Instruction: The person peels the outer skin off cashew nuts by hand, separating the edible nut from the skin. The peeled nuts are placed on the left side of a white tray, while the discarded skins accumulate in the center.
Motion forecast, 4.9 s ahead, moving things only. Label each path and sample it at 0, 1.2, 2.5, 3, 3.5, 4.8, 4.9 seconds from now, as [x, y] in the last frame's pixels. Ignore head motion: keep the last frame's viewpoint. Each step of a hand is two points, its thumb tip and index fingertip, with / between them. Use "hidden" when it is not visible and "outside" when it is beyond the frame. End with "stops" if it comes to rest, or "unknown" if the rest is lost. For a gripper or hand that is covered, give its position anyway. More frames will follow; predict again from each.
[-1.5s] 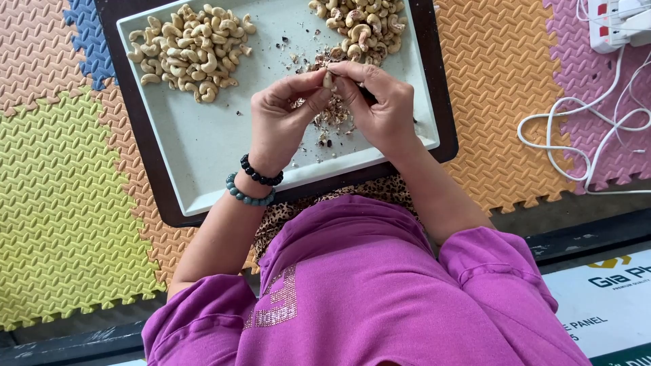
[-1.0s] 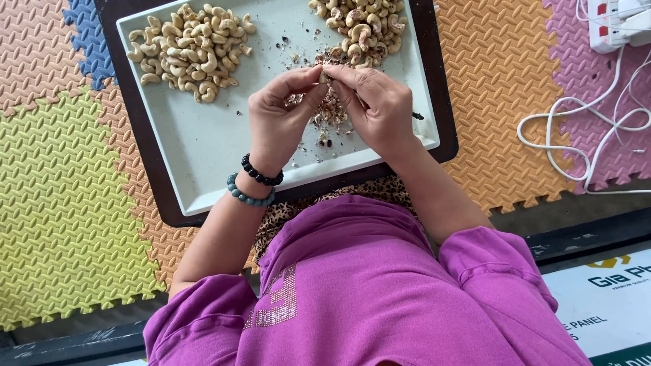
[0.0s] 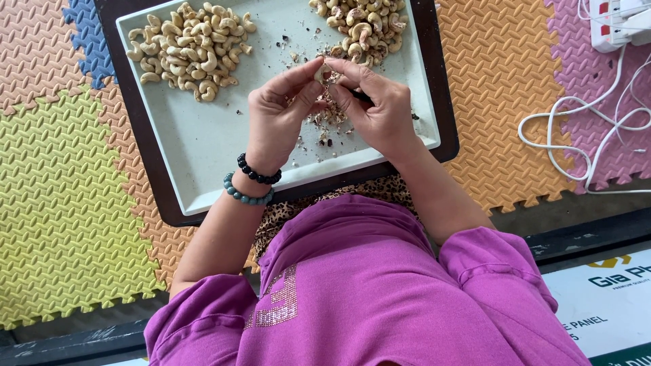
small black-handled peeling knife: [365, 98] [369, 98] [366, 99] [375, 101] [420, 84] [385, 95] [379, 97]
left hand: [321, 90]/[319, 65] [324, 94]/[319, 72] [322, 91]/[314, 76] [319, 97]/[313, 80] [208, 45]/[214, 19] [335, 72]/[334, 56] [330, 76]/[328, 59]
right hand: [332, 89]/[330, 63] [334, 86]/[329, 66] [334, 87]/[328, 69] [339, 85]/[334, 70] [374, 56]/[368, 40] [352, 80]/[347, 60] [347, 81]/[340, 64]

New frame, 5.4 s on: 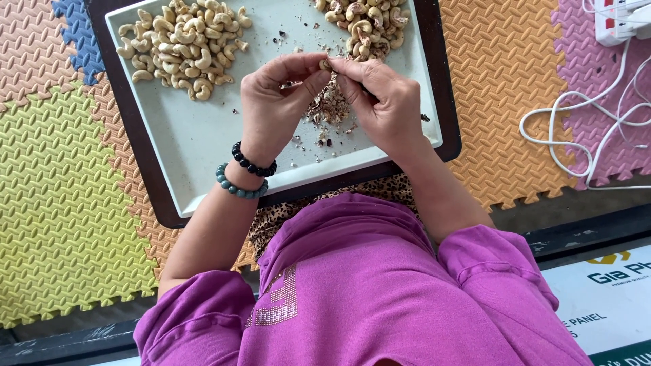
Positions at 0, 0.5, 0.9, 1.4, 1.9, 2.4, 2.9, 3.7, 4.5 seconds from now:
left hand: [329, 78]/[322, 59] [328, 83]/[324, 64] [327, 82]/[324, 61] [317, 75]/[320, 63] [323, 76]/[325, 65] [332, 86]/[333, 79] [352, 66]/[352, 74] [326, 76]/[325, 44] [326, 82]/[327, 60]
right hand: [340, 79]/[332, 60] [340, 77]/[333, 66] [340, 80]/[334, 58] [340, 84]/[335, 62] [339, 75]/[335, 57] [392, 40]/[393, 18] [400, 37]/[405, 14] [338, 75]/[334, 57] [337, 78]/[329, 60]

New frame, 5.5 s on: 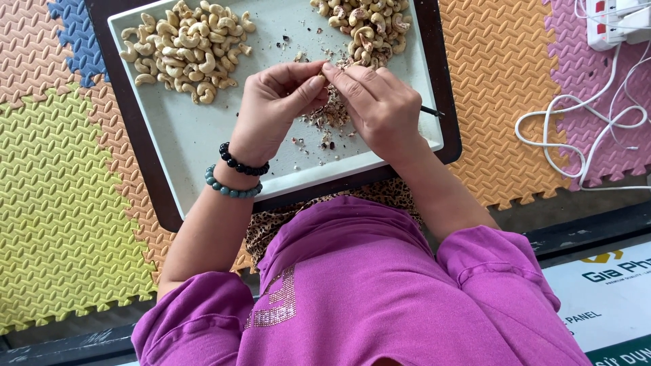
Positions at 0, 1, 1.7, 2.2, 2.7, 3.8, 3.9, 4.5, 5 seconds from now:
small black-handled peeling knife: [387, 97] [376, 98] [367, 94] [380, 96] [367, 93] [381, 95] [379, 94] [397, 80] [397, 74]
left hand: [320, 84]/[325, 68] [325, 88]/[325, 69] [324, 84]/[325, 60] [320, 78]/[328, 69] [329, 81]/[318, 54] [315, 79]/[303, 43] [319, 78]/[301, 41] [238, 37]/[232, 4] [351, 99]/[351, 92]
right hand: [342, 82]/[327, 65] [335, 83]/[327, 66] [335, 81]/[330, 59] [336, 81]/[327, 60] [337, 78]/[330, 59] [334, 76]/[328, 61] [337, 73]/[329, 60] [371, 49]/[365, 34] [374, 48]/[373, 30]

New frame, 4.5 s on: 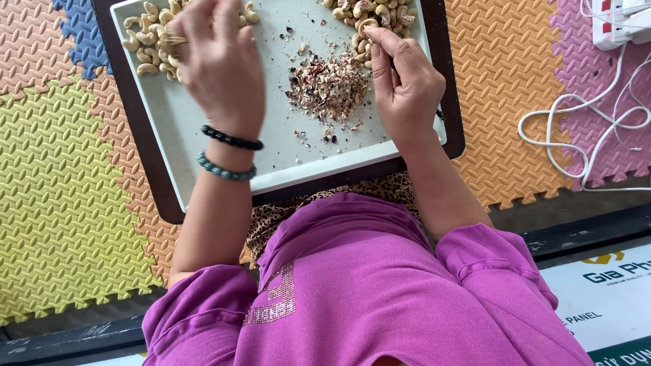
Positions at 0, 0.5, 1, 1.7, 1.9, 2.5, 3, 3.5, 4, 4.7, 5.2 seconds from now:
small black-handled peeling knife: [401, 77] [401, 72] [399, 71] [375, 92] [376, 89] [374, 89] [375, 91] [375, 89] [374, 90] hidden hidden
cashew nut: hidden hidden hidden [331, 57] [333, 55] [332, 58] [336, 62] [338, 62] [339, 68] [316, 53] hidden
left hand: [242, 33]/outside [354, 97]/[354, 89] [359, 99]/[357, 95] [323, 62]/[325, 53] [327, 65]/[329, 47] [329, 70]/[327, 52] [331, 73]/[332, 60] [332, 73]/[331, 61] [335, 80]/[331, 66] [312, 61]/[313, 55] [347, 55]/[359, 51]
right hand: [375, 46]/[369, 31] [378, 45]/[378, 27] [378, 47]/[378, 29] [344, 78]/[341, 50] [344, 73]/[340, 48] [341, 75]/[337, 49] [342, 77]/[339, 53] [341, 74]/[338, 53] [336, 80]/[340, 59] [355, 66]/[360, 31] [398, 42]/[403, 11]

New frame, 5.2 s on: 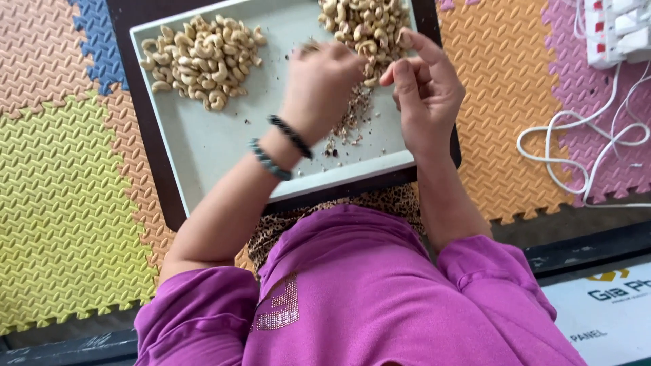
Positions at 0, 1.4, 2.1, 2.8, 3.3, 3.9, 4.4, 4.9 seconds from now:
left hand: [351, 74]/[363, 71] [336, 73]/[341, 46] [342, 83]/[348, 53] [337, 80]/[340, 68] [340, 80]/[343, 72] [350, 85]/[351, 72] [346, 86]/[343, 58] [345, 87]/[343, 58]
right hand: [399, 63]/[403, 36] [356, 80]/[357, 53] [352, 88]/[354, 61] [352, 87]/[347, 67] [353, 83]/[349, 68] [366, 71]/[362, 52] [357, 81]/[356, 58] [353, 82]/[354, 59]

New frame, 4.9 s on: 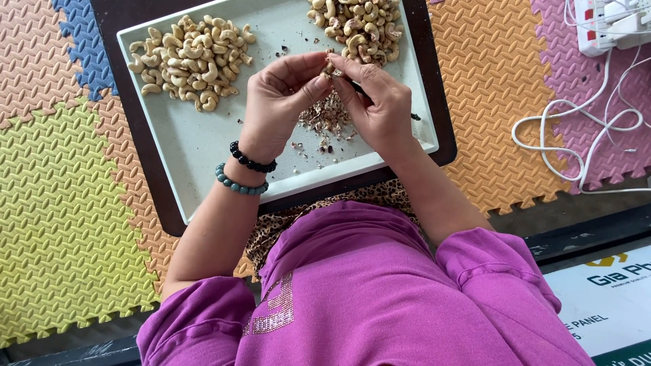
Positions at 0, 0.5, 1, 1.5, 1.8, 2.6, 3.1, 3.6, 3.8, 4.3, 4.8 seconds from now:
left hand: [327, 87]/[323, 58] [323, 80]/[324, 66] [330, 90]/[321, 59] [329, 87]/[319, 59] [319, 73]/[321, 60] [331, 89]/[324, 58] stops

